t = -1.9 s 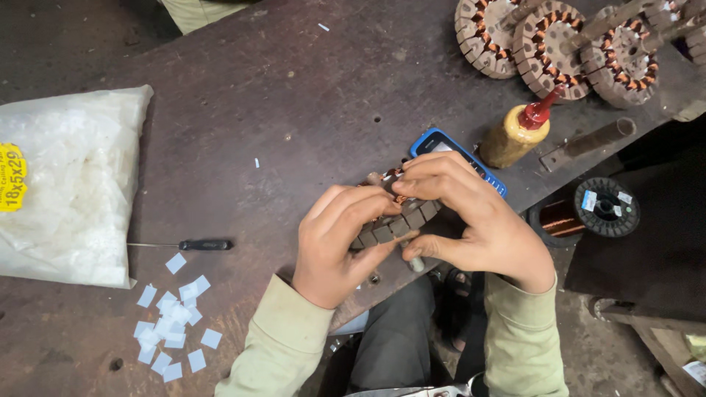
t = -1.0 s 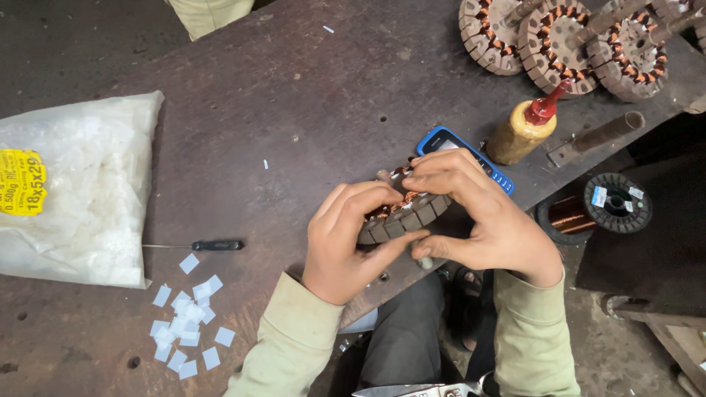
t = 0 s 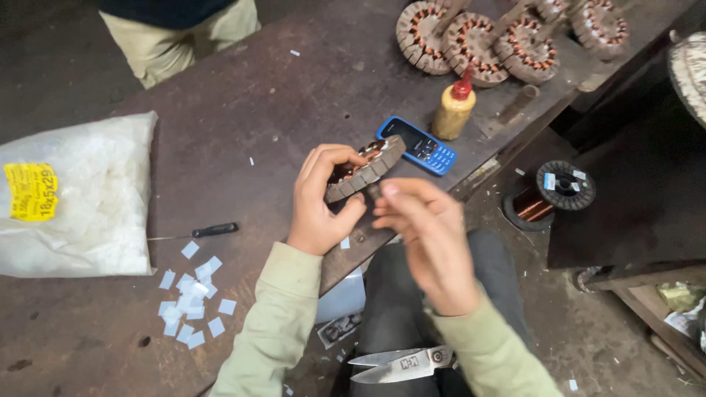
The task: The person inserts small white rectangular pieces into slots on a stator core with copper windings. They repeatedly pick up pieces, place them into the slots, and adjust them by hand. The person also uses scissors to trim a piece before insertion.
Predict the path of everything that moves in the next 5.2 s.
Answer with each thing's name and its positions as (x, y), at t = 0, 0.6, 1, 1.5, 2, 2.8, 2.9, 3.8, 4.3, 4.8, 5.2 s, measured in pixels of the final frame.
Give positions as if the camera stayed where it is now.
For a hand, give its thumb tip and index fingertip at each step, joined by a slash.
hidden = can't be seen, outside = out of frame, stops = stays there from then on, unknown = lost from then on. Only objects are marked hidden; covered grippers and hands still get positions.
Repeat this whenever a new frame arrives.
large metal scissors: (425, 360) (425, 360) (425, 360) (425, 360) (425, 360) (432, 358) (433, 353) (440, 338) (439, 339) (425, 357) (450, 334)
small white rectangular piece: hidden hidden (387, 190) (412, 208) (424, 228) (346, 288) (335, 286) (332, 310) (347, 340) (351, 359) (336, 333)
left hand: (357, 192)/(355, 161) (352, 189)/(355, 162) (359, 192)/(356, 161) (370, 185)/(357, 160) (378, 192)/(353, 155) (348, 297)/(343, 283) (337, 299)/(333, 283) (333, 324)/(321, 300) (342, 356)/(331, 333) (350, 373)/(340, 351) (334, 348)/(325, 327)
right hand: (399, 191)/(390, 183) (386, 177)/(377, 184) (404, 199)/(393, 201) (430, 220)/(421, 218) (444, 241)/(434, 240) (467, 368)/(462, 343) (482, 385)/(469, 353) (496, 366)/(481, 340) outside/(465, 382) outside/(464, 391) (467, 377)/(492, 354)

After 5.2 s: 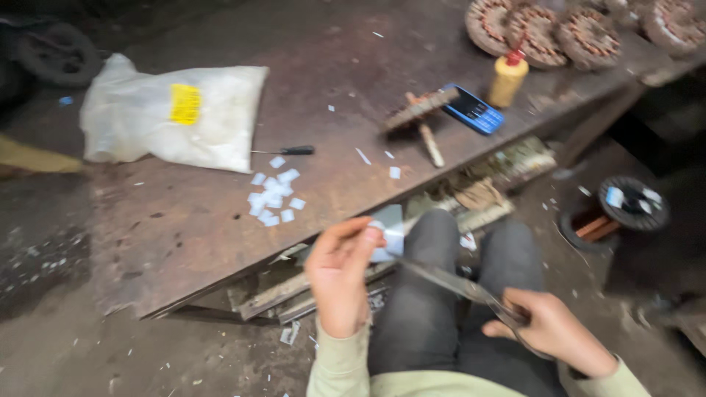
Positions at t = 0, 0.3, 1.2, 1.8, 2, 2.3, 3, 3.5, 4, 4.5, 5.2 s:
large metal scissors: (477, 293) (466, 297) (458, 302) stops
small white rectangular piece: (377, 227) (437, 238) (438, 137) (442, 120) (441, 120) (439, 122) (451, 119) (439, 122) (438, 120) (435, 121) (432, 122)
left hand: (374, 236)/(369, 222) (431, 241)/(432, 228) (415, 148)/(402, 120) (428, 129)/(425, 98) (431, 130)/(428, 98) (431, 128)/(428, 97) (434, 129)/(429, 97) (429, 129)/(421, 105) (431, 128)/(423, 103) (429, 126)/(425, 100) (433, 129)/(419, 102)
right hand: (487, 331)/(515, 318) (493, 297)/(482, 271) (453, 141)/(452, 132) (451, 127)/(452, 119) (449, 128)/(449, 118) (455, 134)/(447, 120) (462, 128)/(459, 117) (448, 130)/(448, 121) (451, 133)/(446, 118) (446, 133)/(440, 117) (429, 144)/(435, 97)

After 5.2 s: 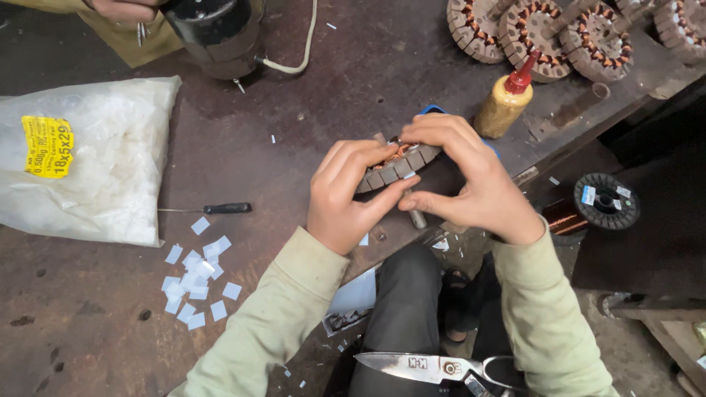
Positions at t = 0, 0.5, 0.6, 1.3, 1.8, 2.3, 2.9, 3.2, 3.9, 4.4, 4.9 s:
stator core with copper windings and shaft: (397, 165) (395, 167) (394, 169) (401, 171) (396, 149) (397, 146) (394, 150) (395, 152) (396, 161) (396, 160) (390, 164)
left hand: (410, 182)/(391, 150) (403, 201)/(386, 159) (404, 202)/(385, 158) (403, 197)/(386, 160) (393, 170)/(387, 141) (396, 164)/(388, 138) (395, 165)/(386, 142) (394, 169)/(387, 143) (395, 181)/(386, 154) (398, 185)/(385, 152) (390, 189)/(378, 155)
right hand: (406, 203)/(412, 140) (411, 205)/(409, 154) (408, 208)/(407, 157) (403, 203)/(402, 161) (394, 170)/(395, 140) (402, 157)/(400, 132) (397, 156)/(396, 137) (398, 159)/(398, 138) outside (578, 67)/(596, 6) (423, 176)/(408, 148)

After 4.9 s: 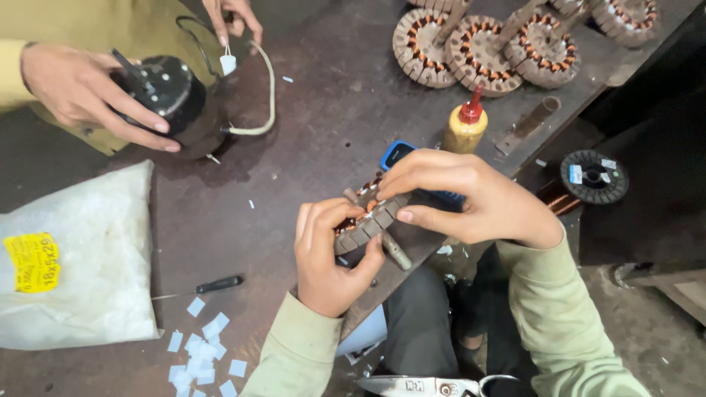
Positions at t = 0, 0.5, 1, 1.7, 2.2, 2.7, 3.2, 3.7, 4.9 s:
stator core with copper windings and shaft: (370, 221) (371, 225) (365, 225) (371, 205) (376, 207) (380, 210) (377, 224) (364, 222) (380, 221)
left hand: (376, 236)/(357, 210) (380, 238)/(360, 212) (377, 235)/(352, 207) (387, 224)/(362, 195) (398, 213)/(376, 195) (389, 227)/(366, 196) (383, 240)/(359, 208) (372, 256)/(369, 226) (380, 238)/(364, 209)
right hand: (404, 225)/(384, 200) (398, 235)/(376, 208) (394, 232)/(373, 208) (390, 218)/(370, 191) unknown

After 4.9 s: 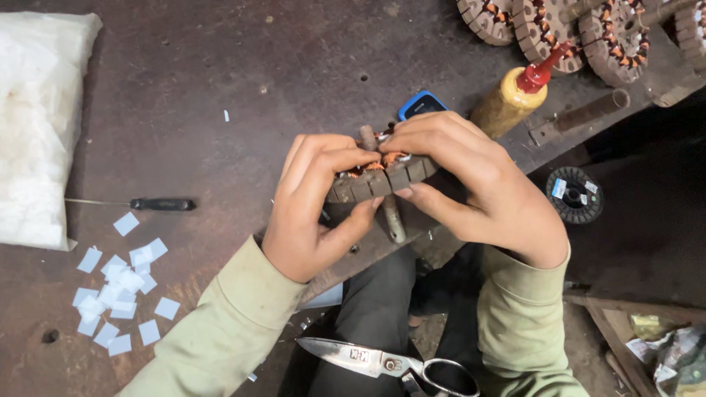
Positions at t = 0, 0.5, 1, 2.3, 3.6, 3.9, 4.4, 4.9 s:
stator core with copper windings and shaft: (381, 176) (389, 158) (380, 166) stops
large metal scissors: (388, 364) (388, 364) (398, 332) (428, 391) stops
small white rectangular piece: (167, 309) (167, 309) (167, 309) (422, 319) (417, 313) (412, 314) (410, 311) (409, 309)
left hand: (373, 197)/(367, 157) (382, 187)/(379, 143) (323, 215)/(308, 195) (411, 316)/(415, 302) (411, 307)/(411, 300) (410, 301)/(410, 296) (415, 302)/(409, 290) (410, 302)/(407, 283)
right hand: (410, 197)/(394, 149) (455, 256)/(470, 186) (427, 390)/(423, 356) (447, 351)/(443, 322) (421, 321)/(418, 316) (419, 321)/(415, 315) (416, 317)/(415, 308) (412, 316)/(410, 311)

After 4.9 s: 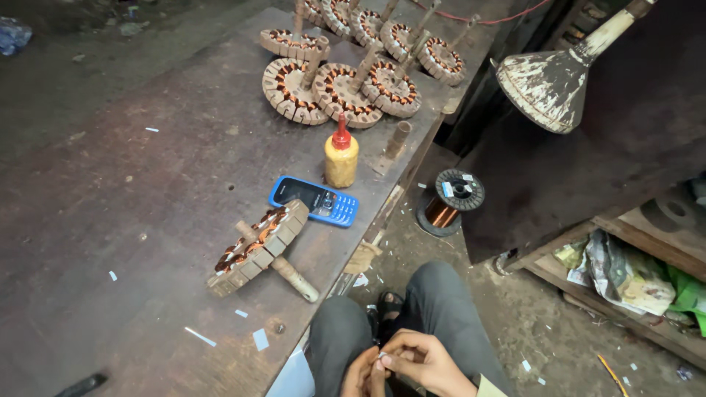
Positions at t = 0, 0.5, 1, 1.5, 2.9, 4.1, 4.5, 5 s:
stator core with copper windings and shaft: (259, 248) (259, 248) (259, 248) (259, 248) (262, 240) (268, 238) stops
small white rectangular piece: (382, 356) (383, 350) (392, 356) (388, 359) (292, 254) (279, 255) stops
left hand: (381, 350)/(371, 334) (385, 348)/(378, 335) (390, 353)/(390, 347) (386, 359)/(384, 354) (268, 268)/(251, 231) (274, 262)/(257, 230) (274, 262)/(260, 229) (278, 260)/(263, 227)
right hand: (386, 361)/(382, 357) (389, 353)/(383, 348) (396, 361)/(389, 352) (392, 362)/(386, 358) (308, 250)/(305, 245) (300, 264)/(285, 254) (300, 258)/(288, 254) (316, 251)/(295, 246)

